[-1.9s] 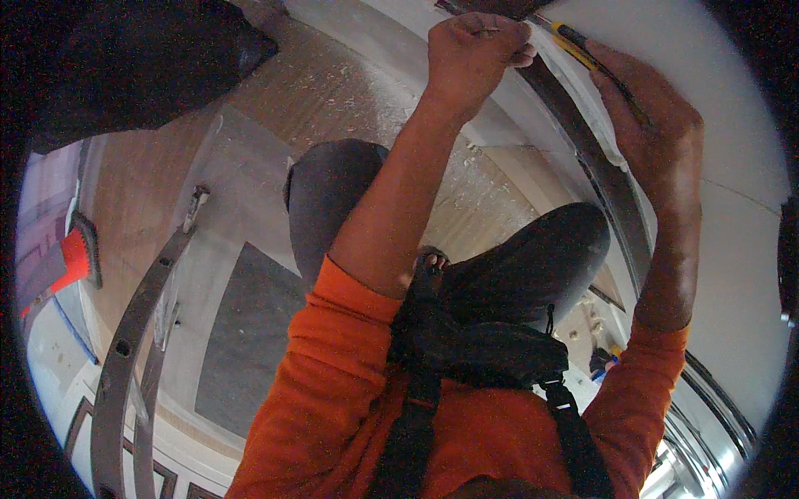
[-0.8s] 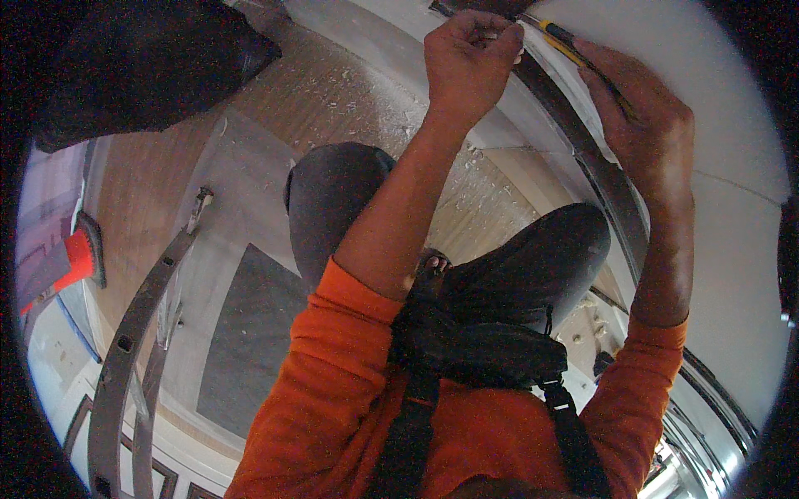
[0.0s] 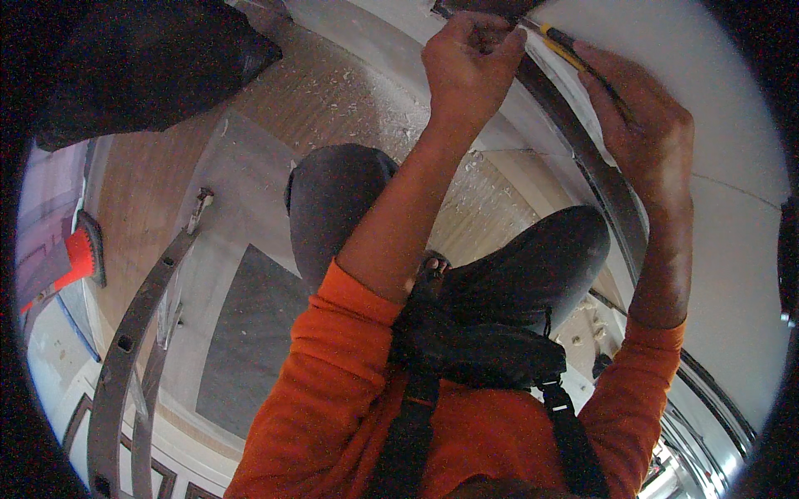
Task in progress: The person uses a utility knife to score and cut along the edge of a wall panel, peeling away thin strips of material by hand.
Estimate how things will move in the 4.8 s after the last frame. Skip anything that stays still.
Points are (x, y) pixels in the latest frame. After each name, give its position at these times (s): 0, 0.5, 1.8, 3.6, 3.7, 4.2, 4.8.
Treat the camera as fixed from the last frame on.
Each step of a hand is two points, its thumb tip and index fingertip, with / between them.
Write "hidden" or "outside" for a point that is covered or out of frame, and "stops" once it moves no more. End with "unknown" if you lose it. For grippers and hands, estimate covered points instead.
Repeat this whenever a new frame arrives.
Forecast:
yellow and black utility knife: (581, 61) (578, 61) (576, 63) (588, 74) stops
left hand: (519, 35)/(505, 30) (520, 36)/(510, 29) (515, 34)/(506, 32) (523, 37)/(515, 51) (523, 36)/(517, 51) (525, 38)/(520, 50) (525, 43)/(523, 52)
right hand: (592, 76)/(583, 46) (589, 75)/(582, 46) (587, 76)/(578, 48) (595, 87)/(579, 56) (598, 89)/(582, 58) (605, 95)/(587, 64) (604, 95)/(591, 62)

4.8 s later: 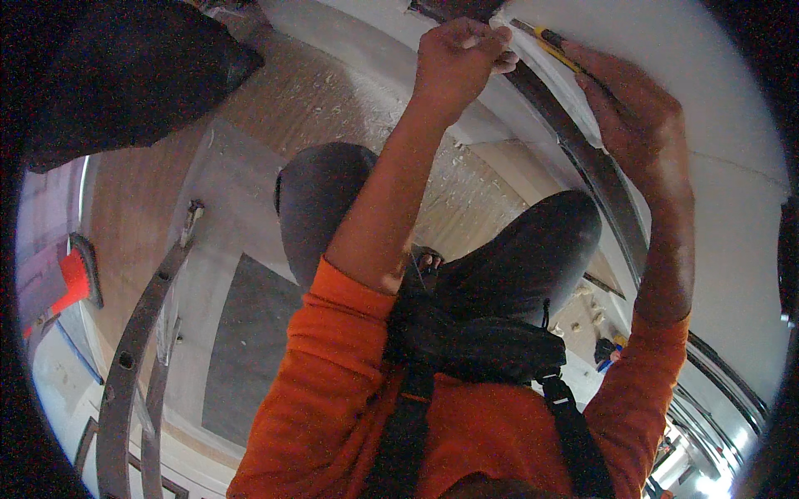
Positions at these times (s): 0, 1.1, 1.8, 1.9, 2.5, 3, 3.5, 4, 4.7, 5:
yellow and black utility knife: (574, 64) (577, 70) (590, 86) (593, 88) (592, 90) (591, 89) (605, 109) (607, 111) (622, 144) (637, 170)
white strip of tape: (558, 80) (561, 84) (570, 93) (569, 93) (563, 88) (562, 86) (567, 95) stops
left hand: (506, 33)/(505, 42) (498, 26)/(490, 45) (493, 27)/(483, 40) (491, 26)/(479, 40) (492, 22)/(480, 35) (490, 22)/(478, 34) (495, 28)/(491, 45) (539, 65)/(523, 78) stops
right hand: (588, 79)/(573, 47) (589, 86)/(569, 56) (608, 107)/(590, 77) (611, 112)/(594, 81) (607, 108)/(591, 79) (606, 106)/(591, 77) (618, 125)/(606, 97) (618, 128)/(605, 101) (634, 165)/(625, 141) (643, 187)/(638, 162)

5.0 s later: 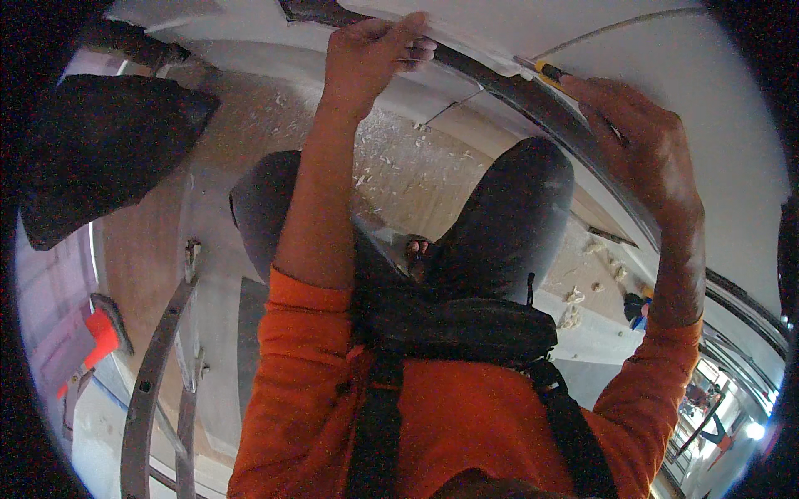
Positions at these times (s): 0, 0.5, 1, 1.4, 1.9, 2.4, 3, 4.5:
yellow and black utility knife: (574, 92) (580, 132) (494, 162) (488, 161) (488, 165) (484, 168) (485, 173) (483, 179)
white strip of tape: (459, 42) (459, 42) (436, 29) (441, 28) (447, 29) (454, 28) (452, 36) (443, 38)
left hand: (422, 18)/(423, 36) (426, 19)/(415, 43) (365, 8)/(363, 12) (375, 15)/(362, 13) (377, 15)/(366, 6) (389, 23)/(382, 13) (387, 18)/(375, 22) (388, 22)/(359, 42)
right hand: (591, 111)/(572, 82) (583, 149)/(582, 119) (502, 178)/(500, 155) (496, 179)/(493, 158) (494, 182)/(491, 159) (492, 185)/(490, 163) (492, 188)/(490, 165) (491, 197)/(487, 173)

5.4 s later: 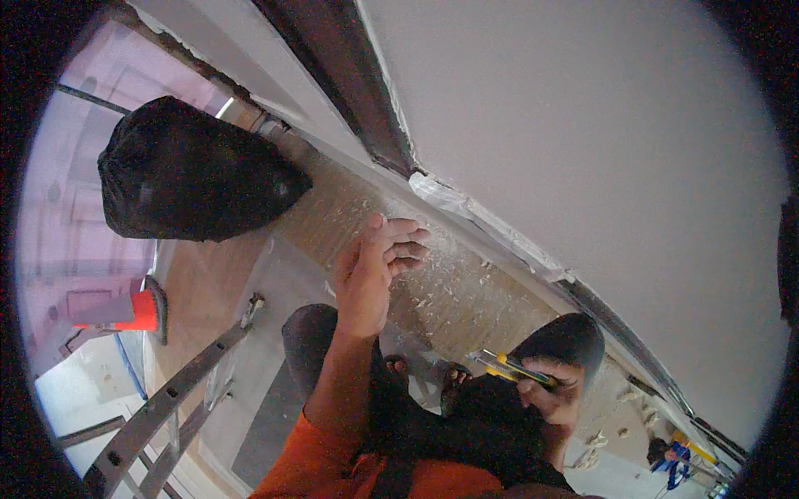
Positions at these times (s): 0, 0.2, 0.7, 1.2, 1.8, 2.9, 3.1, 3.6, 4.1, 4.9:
yellow and black utility knife: (514, 369) (517, 369) (535, 342) (521, 239) (519, 240) (517, 229) (538, 248) (515, 332) (477, 333) (476, 335)
white strip of tape: (493, 227) (493, 227) (496, 222) (495, 216) (493, 219) (493, 211) (493, 218) (492, 218) (505, 234) (520, 252)
left hand: (375, 218)/(411, 225) (380, 220)/(396, 217) (459, 204)/(460, 211) (465, 199)/(468, 213) (464, 203)/(470, 209) (464, 196)/(468, 199) (463, 197)/(465, 208) (471, 202)/(471, 207) (472, 216)/(461, 209) (489, 250)/(492, 240)
right hand: (522, 389)/(527, 366) (524, 388)/(528, 365) (531, 362)/(543, 334) (543, 264)/(531, 237) (544, 263)/(520, 236) (544, 250)/(519, 225) (562, 265)/(536, 240) (535, 349)/(530, 324) (486, 344)/(480, 326) (485, 344)/(479, 328)

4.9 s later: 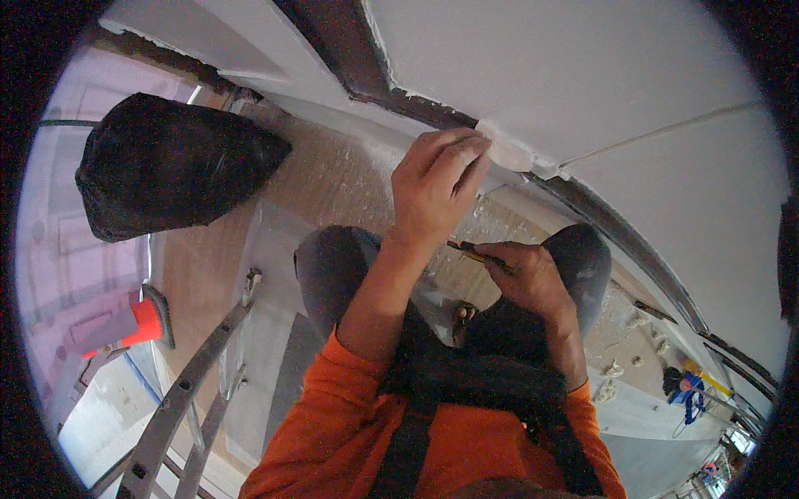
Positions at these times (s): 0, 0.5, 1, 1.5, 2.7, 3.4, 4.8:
white strip of tape: (512, 152) (527, 161) (513, 154) (515, 161) (569, 223) (538, 290) (425, 136)
left hand: (481, 157)/(482, 142) (503, 172)/(508, 160) (501, 174)/(498, 163) (501, 177)/(498, 172) (550, 256)/(564, 239) (505, 311)/(519, 282) (431, 150)/(412, 142)

